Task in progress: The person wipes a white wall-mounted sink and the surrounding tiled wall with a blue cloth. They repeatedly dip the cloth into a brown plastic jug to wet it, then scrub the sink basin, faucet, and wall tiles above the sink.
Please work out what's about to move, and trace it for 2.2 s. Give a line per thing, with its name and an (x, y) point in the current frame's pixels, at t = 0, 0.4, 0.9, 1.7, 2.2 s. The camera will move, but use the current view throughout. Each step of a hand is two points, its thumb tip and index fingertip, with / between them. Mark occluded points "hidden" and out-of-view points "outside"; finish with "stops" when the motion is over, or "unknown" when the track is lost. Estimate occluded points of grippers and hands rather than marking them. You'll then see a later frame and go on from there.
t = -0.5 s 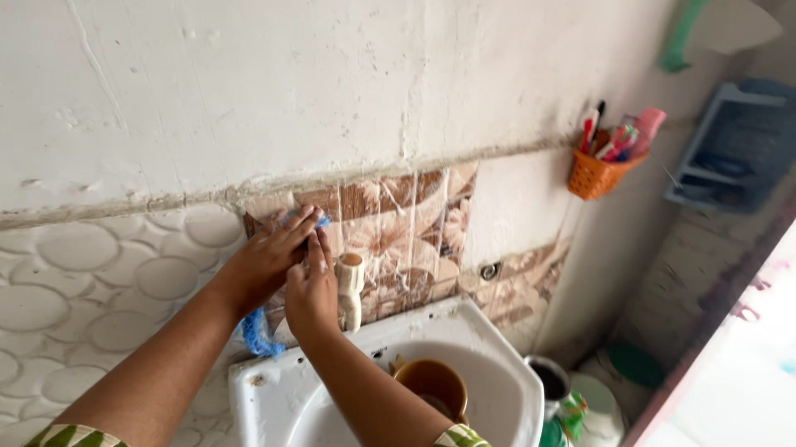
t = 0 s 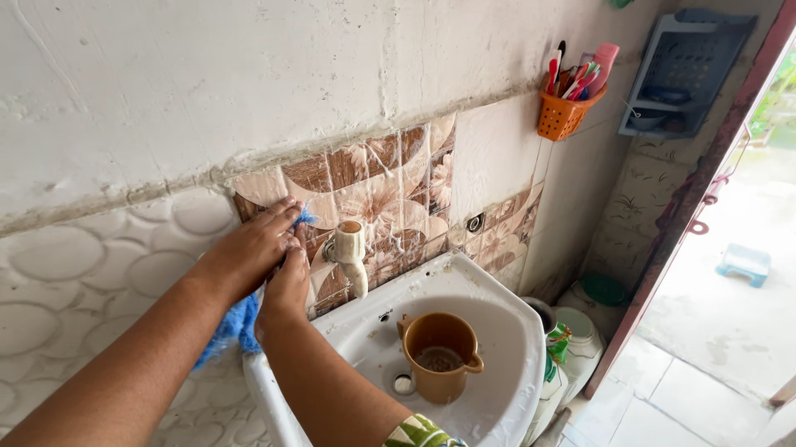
blue cloth: (236, 325) (228, 329) (309, 204) (224, 221) (224, 218)
left hand: (284, 240)/(295, 218) (271, 231)/(285, 212) (214, 250)/(232, 199) (202, 264)/(197, 213) (198, 261)/(201, 215)
right hand: (299, 245)/(297, 223) (251, 265)/(289, 232) (296, 206)/(325, 175) (216, 252)/(222, 212) (215, 254)/(223, 213)

